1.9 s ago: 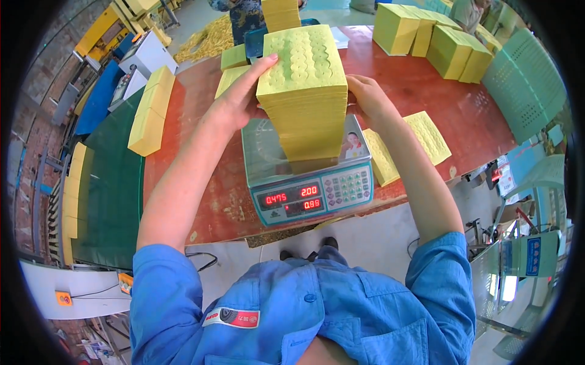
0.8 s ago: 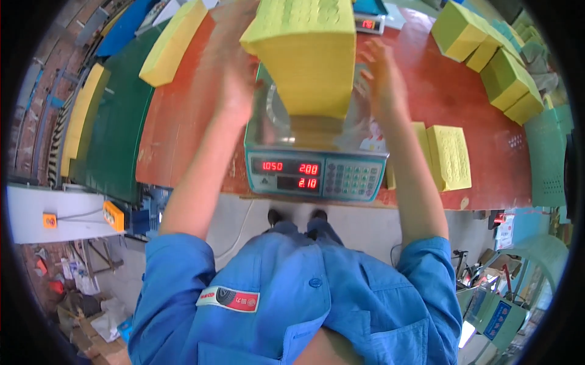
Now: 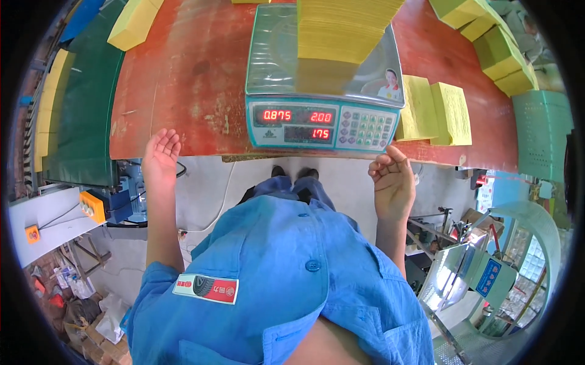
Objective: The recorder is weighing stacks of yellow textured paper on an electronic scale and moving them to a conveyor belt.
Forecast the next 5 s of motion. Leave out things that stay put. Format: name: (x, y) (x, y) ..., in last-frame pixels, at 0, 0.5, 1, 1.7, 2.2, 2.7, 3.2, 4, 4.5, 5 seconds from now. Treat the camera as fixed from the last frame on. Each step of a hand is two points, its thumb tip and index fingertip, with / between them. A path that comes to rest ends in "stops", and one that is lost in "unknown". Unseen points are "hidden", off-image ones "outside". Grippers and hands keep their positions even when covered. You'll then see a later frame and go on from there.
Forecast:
short stack of yellow paper: (451, 114) (451, 114) (451, 114) (465, 123) stops
thin bunch of yellow paper sheets: hidden hidden hidden hidden hidden hidden (480, 124) (484, 107) outside outside
left hand: (154, 137)/(164, 131) (234, 115)/(249, 117) (443, 126)/(439, 106) (449, 137)/(450, 106) (450, 145)/(461, 125) (456, 150)/(458, 144) (465, 143)/(468, 141) (459, 126)/(448, 131) outside outside
right hand: (409, 162)/(390, 148) (399, 175)/(382, 164) (438, 180)/(432, 171) (462, 146)/(472, 136) (463, 145)/(469, 135) (471, 159)/(470, 150) (474, 175)/(472, 166) (483, 141)/(479, 132) outside outside

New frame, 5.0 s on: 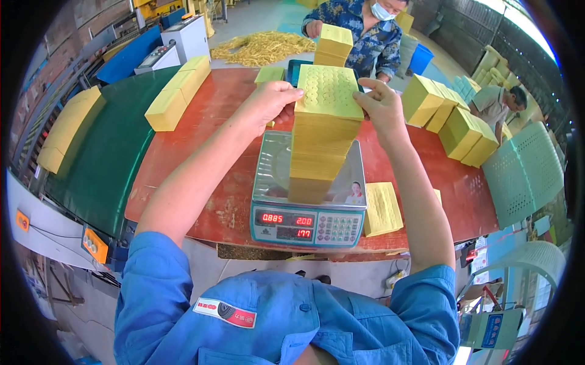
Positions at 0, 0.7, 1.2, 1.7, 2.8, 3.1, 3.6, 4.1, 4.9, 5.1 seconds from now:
tall stack of yellow paper: (324, 126) (324, 126) (324, 126) (324, 126) (320, 147) (328, 154) (422, 138) (441, 140) (446, 126) (447, 128)
left hand: (303, 91)/(297, 105) (280, 92)/(277, 109) (180, 209)/(185, 217) (185, 211)/(189, 218) (308, 110)/(311, 125) (312, 112)/(312, 123) (400, 108)/(401, 112) (442, 124)/(437, 132) (447, 111)/(438, 123) (455, 113)/(447, 119)
right hand: (355, 95)/(359, 84) (377, 109)/(373, 102) (398, 239)/(396, 232) (379, 233)/(376, 226) (353, 190)/(351, 180) (337, 214)/(321, 209) (435, 167)/(423, 169) (443, 163)/(436, 163) (436, 155)/(436, 155) (436, 157)/(435, 155)

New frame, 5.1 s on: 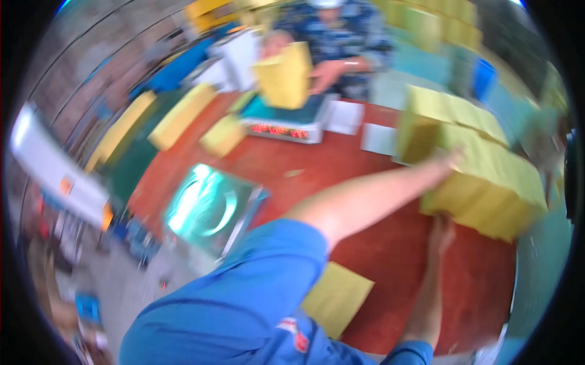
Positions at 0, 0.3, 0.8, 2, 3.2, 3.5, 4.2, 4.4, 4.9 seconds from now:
block of yellow paper: (170, 130) (170, 130) (170, 130) (162, 190) (187, 190) stops
block of yellow paper: (187, 109) (187, 109) (187, 109) (187, 109) (187, 109) (187, 113) (204, 135) (184, 189) (162, 221)
left hand: (465, 147)/(460, 157) (365, 171)/(356, 131) (154, 169)/(155, 166) (155, 181)/(156, 171) (176, 185)/(190, 188) (167, 125)/(168, 122) (181, 142)/(183, 121) (157, 191)/(164, 169) (136, 224)/(143, 224)
right hand: (439, 216)/(439, 213) (442, 233)/(440, 232) (191, 251)/(191, 249) (156, 249)/(156, 242) (174, 217)/(174, 192) (149, 212)/(149, 195) (164, 210)/(165, 201) (159, 205)/(158, 193) (152, 225)/(157, 212)

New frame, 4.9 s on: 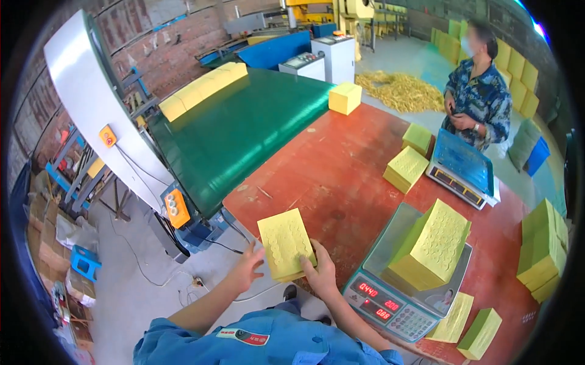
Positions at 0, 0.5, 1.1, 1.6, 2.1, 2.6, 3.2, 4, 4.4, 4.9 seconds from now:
block of yellow paper: (286, 244) (287, 246) (272, 249) (302, 252) (459, 219) (457, 222) (445, 217) (453, 222) (445, 214) (451, 217)
left hand: (263, 250)/(254, 241) (277, 254)/(279, 241) (263, 254)/(273, 241) (267, 238)/(290, 236) (444, 192)/(441, 186) (452, 191)/(444, 188) (440, 196)/(439, 198) (445, 188)/(442, 197) (424, 186)/(433, 192) (437, 201)/(443, 204)
right hand: (304, 259)/(314, 242) (305, 259)/(313, 243) (297, 270)/(307, 256) (328, 279)/(332, 261) (471, 237)/(464, 225) (462, 239)/(456, 230) (462, 246)/(457, 233) (454, 259)/(449, 259) (475, 248)/(471, 235) (473, 229)/(457, 216)

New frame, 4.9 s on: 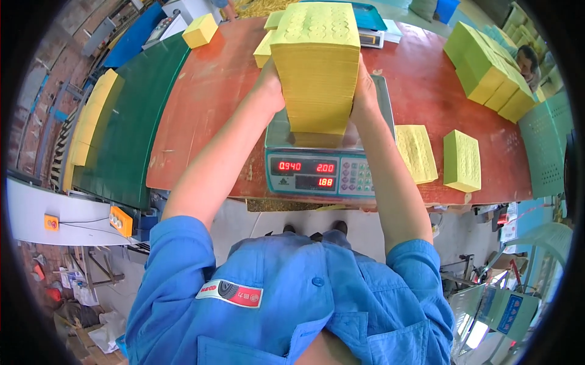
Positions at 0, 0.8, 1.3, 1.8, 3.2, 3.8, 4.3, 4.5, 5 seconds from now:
thin bunch of yellow paper sheets: hidden hidden hidden hidden (471, 156) (462, 197) (440, 150) (378, 33) (317, 18)
left hand: (297, 47)/(310, 48) (229, 80)/(248, 78) (178, 175)/(199, 174) (187, 164)/(209, 164) (459, 187)/(465, 176) (447, 224)/(453, 212) (427, 154)/(423, 154) (336, 29)/(338, 47) (284, 14)/(280, 31)
right hand: (360, 54)/(340, 54) (403, 107)/(387, 94) (383, 210)/(376, 203) (393, 198)/(386, 191) (431, 230)/(426, 225) (473, 215)/(464, 202) (457, 171)/(457, 157) (435, 71)/(422, 64) (348, 9)/(352, 4)

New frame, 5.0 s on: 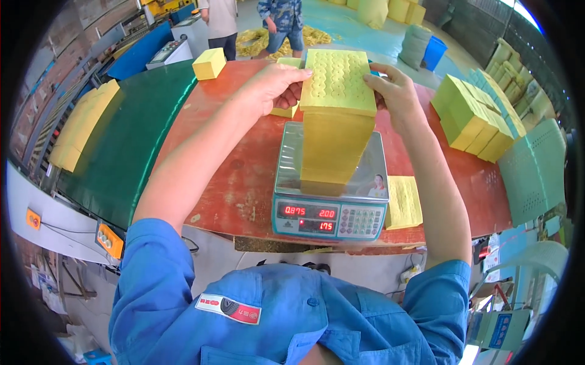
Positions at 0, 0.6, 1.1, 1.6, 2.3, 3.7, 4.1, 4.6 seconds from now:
thin bunch of yellow paper sheets: (338, 80) (341, 84) (335, 85) (337, 83) (318, 81) (318, 81) hidden hidden
left hand: (311, 71)/(304, 86) (314, 75)/(308, 90) (308, 78)/(302, 92) (300, 76)/(300, 90) (318, 60)/(284, 52) (362, 56)/(340, 56) (245, 48)/(248, 63) (265, 76)/(282, 86)
right hand: (366, 76)/(367, 69) (367, 82)/(371, 75) (362, 85)/(367, 77) (375, 93)/(367, 92) (412, 206)/(407, 202) (400, 224)/(394, 219) (399, 230)/(393, 224) (392, 225)/(385, 218)

